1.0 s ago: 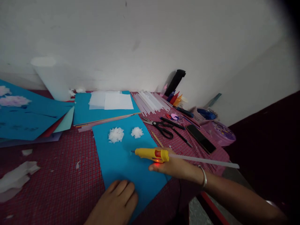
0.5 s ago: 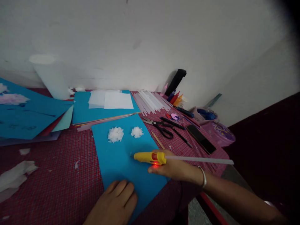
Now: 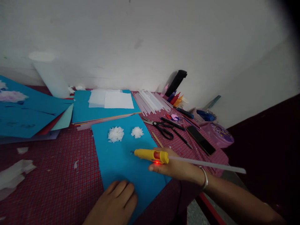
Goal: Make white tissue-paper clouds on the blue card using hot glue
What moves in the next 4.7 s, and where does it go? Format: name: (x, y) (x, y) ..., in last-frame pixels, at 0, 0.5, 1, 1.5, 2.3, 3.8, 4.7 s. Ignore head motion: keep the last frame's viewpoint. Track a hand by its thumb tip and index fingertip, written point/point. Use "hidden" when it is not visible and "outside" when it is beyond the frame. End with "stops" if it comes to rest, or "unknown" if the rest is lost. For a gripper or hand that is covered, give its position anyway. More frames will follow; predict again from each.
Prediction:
right hand: (146, 170)/(152, 164) (147, 171)/(152, 165) (146, 170)/(153, 165) (148, 173)/(151, 163) (149, 171)/(153, 164) (149, 168)/(151, 164) (150, 178)/(153, 167)

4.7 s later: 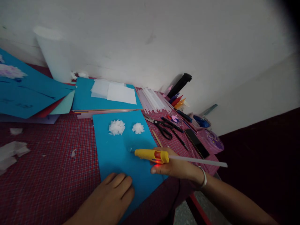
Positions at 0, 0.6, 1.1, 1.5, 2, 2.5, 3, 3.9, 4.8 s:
yellow hot glue gun: (152, 156) (151, 153) (152, 151) (153, 153) (152, 151) (152, 153) (153, 156) (150, 138) hidden
left hand: (126, 193)/(130, 194) (126, 196)/(130, 195) (128, 195)/(131, 195) (128, 194)/(131, 195) (126, 193)/(131, 196) (125, 194)/(131, 195) (124, 195)/(131, 196) (122, 192)/(127, 195) outside/(147, 222)
right hand: (150, 174)/(152, 163) (147, 170)/(151, 161) (149, 164)/(151, 158) (148, 167)/(153, 162) (149, 163)/(152, 158) (150, 164)/(155, 161) (151, 168)/(158, 165) (150, 145)/(153, 150) outside

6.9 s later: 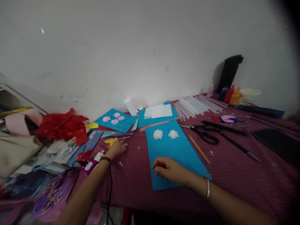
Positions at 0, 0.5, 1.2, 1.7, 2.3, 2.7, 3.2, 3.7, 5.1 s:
pile of white tissue scraps: (127, 148) (135, 148) (138, 150) stops
left hand: (128, 144)/(127, 141) (134, 144)/(137, 143) (116, 143)/(115, 145) (119, 148)/(120, 149) (116, 146)/(117, 145) (115, 147)/(114, 149) (115, 147)/(115, 148) (115, 150)/(116, 153) (153, 149)/(154, 144)
right hand: (157, 170)/(154, 171) (157, 169)/(154, 170) (157, 168)/(155, 170) (158, 168)/(155, 169) (158, 169)/(155, 171) (157, 169)/(155, 171) (158, 169)/(155, 171) (158, 169)/(155, 171) (156, 151)/(157, 152)

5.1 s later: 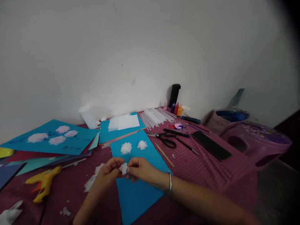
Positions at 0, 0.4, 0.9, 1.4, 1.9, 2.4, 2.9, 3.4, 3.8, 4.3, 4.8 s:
small white tissue piece: (124, 168) (119, 165) (114, 166) (117, 172) (121, 167) (123, 165) (121, 168) (113, 163) (107, 159) (106, 159) (96, 158)
flat wooden stick: (164, 154) (164, 154) (164, 154) (164, 154) (164, 154) (164, 154) (164, 154) (164, 154) (161, 150) (166, 148) (140, 145)
left hand: (123, 169)/(123, 162) (122, 164)/(121, 156) (118, 166)/(118, 158) (119, 165)/(118, 158) (103, 167)/(103, 162) (100, 162)/(99, 161) (120, 170)/(121, 162) unknown
right hand: (126, 171)/(127, 171) (121, 168)/(124, 169) (120, 169)/(120, 165) (121, 167)/(122, 166) (125, 165)/(126, 165) (127, 164)/(128, 164) (123, 167)/(126, 167) (131, 161)/(132, 161) (163, 153)/(164, 152) (165, 148)/(160, 148) (133, 150)/(134, 155)

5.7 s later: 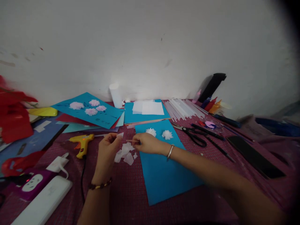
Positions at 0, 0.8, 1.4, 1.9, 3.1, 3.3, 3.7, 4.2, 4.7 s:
small white tissue piece: (120, 136) (136, 140) (137, 141) (135, 140) (136, 140) (135, 142) (133, 141) (137, 128) (157, 142)
flat wooden stick: (134, 141) (144, 130) (143, 131) (141, 131) (140, 144) (140, 149) (171, 127) (185, 129) (183, 134)
left hand: (123, 136)/(120, 138) (134, 140)/(133, 142) (137, 140)/(136, 142) (138, 141)/(136, 141) (133, 136)/(133, 143) (136, 140)/(135, 143) (134, 141)/(130, 143) (137, 131)/(135, 134) (155, 143)/(154, 146)
right hand: (135, 146)/(135, 147) (142, 138)/(142, 139) (141, 140)/(140, 141) (140, 139)/(139, 140) (140, 140)/(139, 141) (138, 144)/(139, 144) (164, 123)/(158, 129) (180, 126)/(177, 130) (178, 134)/(175, 134)

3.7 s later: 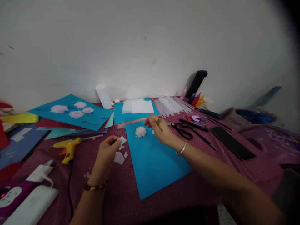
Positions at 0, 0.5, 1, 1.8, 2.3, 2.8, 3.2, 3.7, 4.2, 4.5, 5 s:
small white tissue piece: (122, 140) (125, 127) (147, 140) (150, 142) stops
flat wooden stick: (157, 123) (171, 125) (170, 130) (162, 129) stops
left hand: (123, 140)/(120, 142) (125, 130)/(123, 133) (145, 140)/(145, 143) (150, 142)/(148, 146) (150, 143)/(148, 147) (150, 143)/(150, 147) (149, 144)/(150, 146) (151, 143)/(149, 147) (150, 143)/(149, 146) (148, 140)/(146, 145) (148, 143)/(147, 144)
right hand: (149, 119)/(146, 126) (167, 122)/(164, 126) (165, 129)/(163, 130) (159, 128)/(158, 131) (156, 130)/(155, 133) (156, 131)/(156, 134) (156, 131)/(155, 134) (159, 128)/(158, 132) (160, 128)/(159, 132) (159, 129)/(158, 132) (158, 130)/(157, 133)

